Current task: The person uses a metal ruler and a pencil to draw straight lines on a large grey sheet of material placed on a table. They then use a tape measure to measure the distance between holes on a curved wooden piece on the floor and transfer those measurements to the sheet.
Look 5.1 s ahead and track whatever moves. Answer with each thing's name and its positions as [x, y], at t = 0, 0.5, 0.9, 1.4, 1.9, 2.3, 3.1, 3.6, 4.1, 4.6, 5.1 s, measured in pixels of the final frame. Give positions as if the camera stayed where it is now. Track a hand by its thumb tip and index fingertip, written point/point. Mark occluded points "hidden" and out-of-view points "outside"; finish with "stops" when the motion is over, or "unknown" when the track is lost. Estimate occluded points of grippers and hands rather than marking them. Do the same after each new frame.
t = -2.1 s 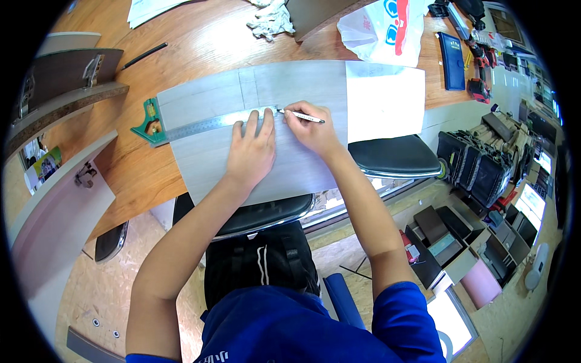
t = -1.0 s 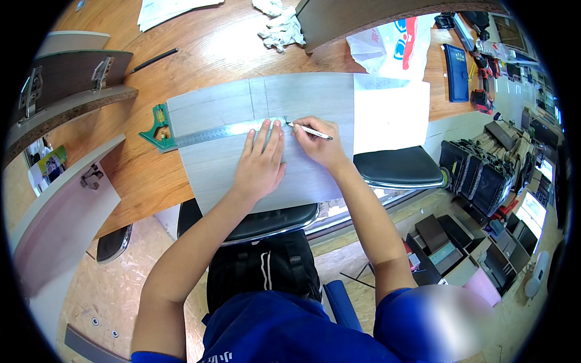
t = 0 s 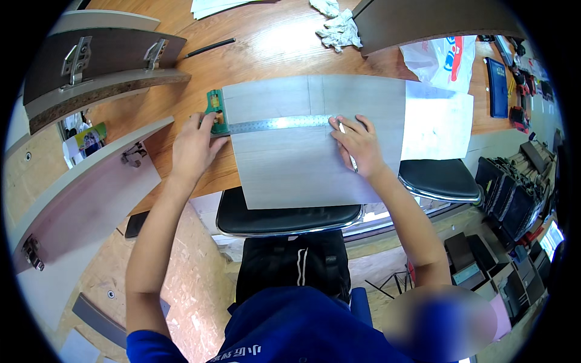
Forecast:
combination square with green head and steel ruler: [260, 125] [260, 124] [260, 124] [262, 124] [263, 123] [263, 124] [267, 121] [266, 112] [267, 103] [268, 92] [270, 84]
white pen: [348, 148] [347, 147] [346, 147] [345, 149] [346, 147] [369, 139] [361, 131] [364, 124] [366, 116] [367, 106] [369, 99]
left hand: [222, 136]/[213, 113] [228, 137]/[225, 108] [233, 135]/[217, 107] [239, 132]/[219, 97] [250, 127]/[213, 96] [256, 127]/[211, 95] [262, 124]/[213, 92] [262, 114]/[215, 81] [265, 106]/[217, 72] [265, 93]/[219, 60] [268, 85]/[222, 51]
right hand: [341, 144]/[337, 135] [341, 144]/[337, 136] [341, 144]/[338, 136] [339, 145]/[335, 135] [339, 145]/[335, 135] [354, 130]/[354, 123] [349, 126]/[350, 125] [350, 119]/[351, 118] [351, 112]/[352, 110] [353, 100]/[353, 100] [355, 91]/[354, 93]

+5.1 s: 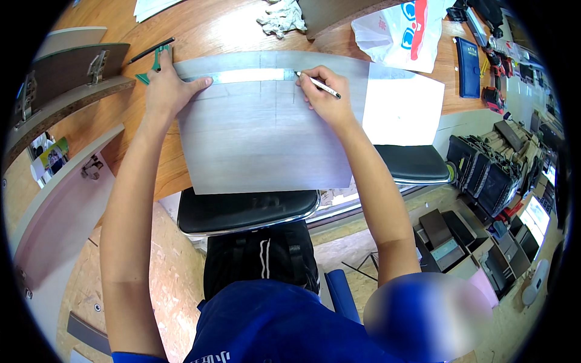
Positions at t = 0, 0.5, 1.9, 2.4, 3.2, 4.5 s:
combination square with green head and steel ruler: [212, 79] [213, 93] [215, 74] [217, 73] [218, 68] [218, 65]
white pen: [319, 84] [318, 103] [316, 79] [324, 88] [325, 82] [325, 79]
left hand: [210, 81]/[163, 51] [211, 96]/[164, 65] [215, 76]/[168, 43] [216, 76]/[167, 44] [214, 70]/[171, 39] [214, 68]/[173, 34]
right hand: [302, 78]/[302, 79] [302, 98]/[302, 97] [300, 72]/[301, 73] [307, 79]/[309, 79] [309, 75]/[308, 75] [309, 71]/[307, 73]

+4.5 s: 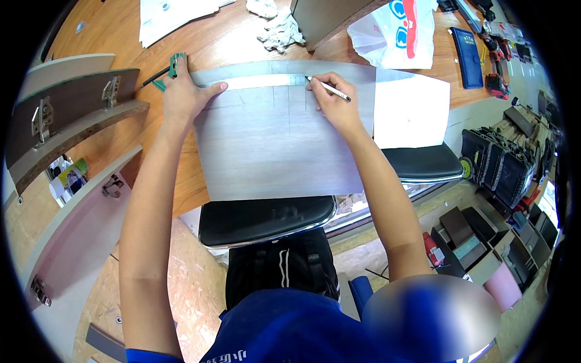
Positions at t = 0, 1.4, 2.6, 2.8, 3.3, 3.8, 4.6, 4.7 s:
combination square with green head and steel ruler: [227, 83] [227, 79] [230, 91] [230, 94] [231, 102] [213, 116] [229, 176] [228, 172]
white pen: [330, 88] [329, 87] [331, 102] [331, 104] [335, 108] [363, 147] [269, 173] [269, 169]
left hand: [223, 87]/[180, 58] [224, 83]/[181, 53] [229, 94]/[183, 66] [230, 97]/[182, 69] [227, 106]/[180, 77] [190, 118]/[166, 107] [198, 204]/[181, 207] [198, 202]/[182, 206]
right hand: [313, 83]/[312, 85] [313, 81]/[312, 82] [314, 96]/[317, 98] [314, 99]/[318, 101] [317, 102]/[320, 105] [360, 132]/[352, 124] [254, 178]/[260, 150] [256, 173]/[261, 147]

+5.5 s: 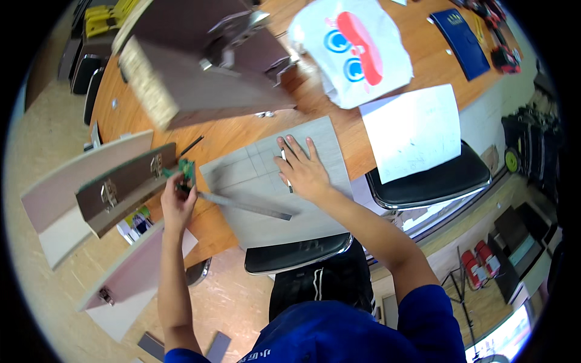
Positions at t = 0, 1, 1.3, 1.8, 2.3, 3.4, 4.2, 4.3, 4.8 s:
combination square with green head and steel ruler: [220, 200] [260, 165] [263, 166] stops
white pen: [286, 170] [287, 182] [291, 155] [286, 145] [284, 155] [280, 153] [283, 155] [282, 153] [280, 146]
left hand: [193, 188]/[183, 175] [258, 159]/[252, 140] [266, 166]/[253, 143] [267, 168]/[254, 141] stops
right hand: [284, 174]/[280, 159] [284, 182]/[277, 178] [284, 154]/[277, 147] [276, 145]/[270, 133] [270, 155]/[271, 152] [270, 156]/[270, 151] [271, 159]/[273, 160] [270, 156]/[272, 158] [268, 151]/[271, 155]

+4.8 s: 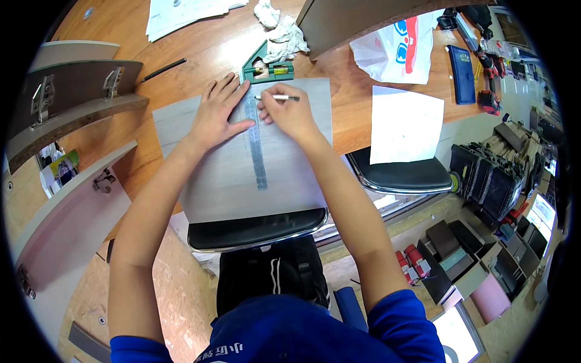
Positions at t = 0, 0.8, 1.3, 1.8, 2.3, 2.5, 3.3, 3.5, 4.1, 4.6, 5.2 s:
combination square with green head and steel ruler: [252, 117] [252, 117] [251, 114] [240, 104] [170, 181] [184, 256] [166, 280] [185, 278] [191, 264] [205, 262] [218, 261]
white pen: [279, 97] [283, 142] [287, 141] [265, 161] [271, 155] [286, 145] [217, 283] [247, 279] [320, 227] [330, 198] [338, 175]
right hand: [264, 98]/[262, 104] [269, 131]/[267, 138] [274, 135]/[271, 131] [260, 167]/[257, 154] [262, 163]/[263, 150] [277, 155]/[275, 140] [210, 288]/[206, 280] [232, 282]/[231, 274] [302, 233]/[305, 220] [317, 194]/[324, 183] [323, 171]/[335, 165]

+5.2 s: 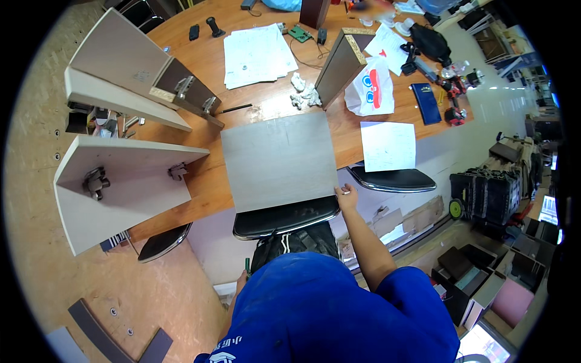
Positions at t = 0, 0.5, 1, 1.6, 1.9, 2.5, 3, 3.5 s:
combination square with green head and steel ruler: [247, 270] [226, 270] [227, 262] [239, 241] [253, 254] [269, 272] [244, 297] [205, 305]
white pen: [346, 191] [342, 207] [341, 216] [356, 204] [361, 195] [352, 192] [336, 237] [287, 273]
left hand: [244, 269]/[249, 273] [221, 253]/[229, 258] [227, 248]/[233, 257] [237, 221]/[244, 232] [254, 241]/[260, 252] [267, 279]/[271, 279] [235, 281]/[243, 286] [175, 306]/[190, 301]
right hand: [335, 188]/[344, 185] [328, 209]/[338, 199] [328, 216]/[338, 206] [344, 203]/[351, 193] [356, 193]/[358, 187] [341, 192]/[341, 190] [330, 237]/[331, 230] [279, 285]/[272, 272]

